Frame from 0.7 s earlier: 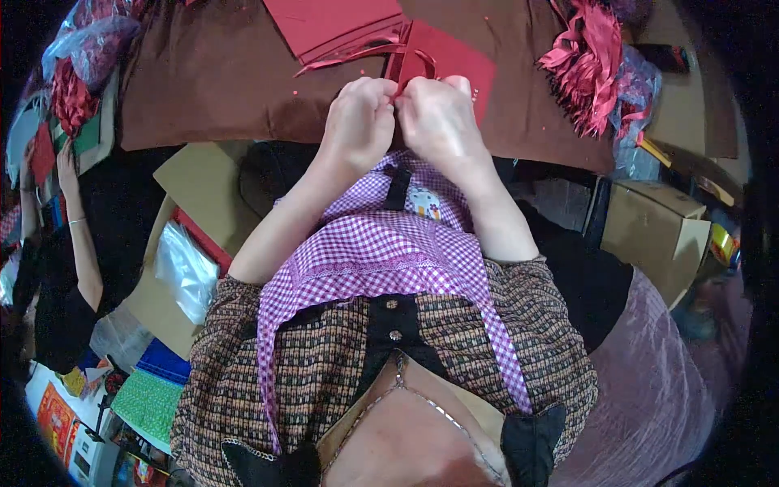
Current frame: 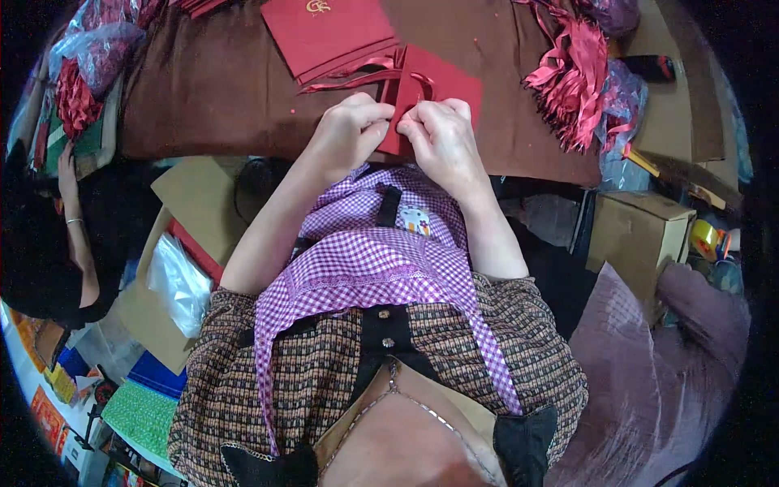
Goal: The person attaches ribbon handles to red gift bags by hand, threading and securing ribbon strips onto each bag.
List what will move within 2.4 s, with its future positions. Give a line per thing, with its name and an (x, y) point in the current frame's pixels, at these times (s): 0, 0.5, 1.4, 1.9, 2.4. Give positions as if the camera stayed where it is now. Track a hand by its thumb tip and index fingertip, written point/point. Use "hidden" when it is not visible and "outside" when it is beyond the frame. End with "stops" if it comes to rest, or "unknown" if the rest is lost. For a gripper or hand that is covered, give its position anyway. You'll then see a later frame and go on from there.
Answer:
red gift bag with ribbon handles: (431, 97) (426, 99) (423, 158) (413, 130) (387, 94)
left hand: (380, 124)/(388, 109) (378, 123)/(383, 112) (321, 107)/(325, 103) (345, 114)/(352, 114) (324, 56)/(353, 51)
right hand: (404, 124)/(413, 125) (407, 124)/(412, 122) (413, 131)/(414, 131) (415, 89)/(415, 87) (423, 147)/(391, 110)

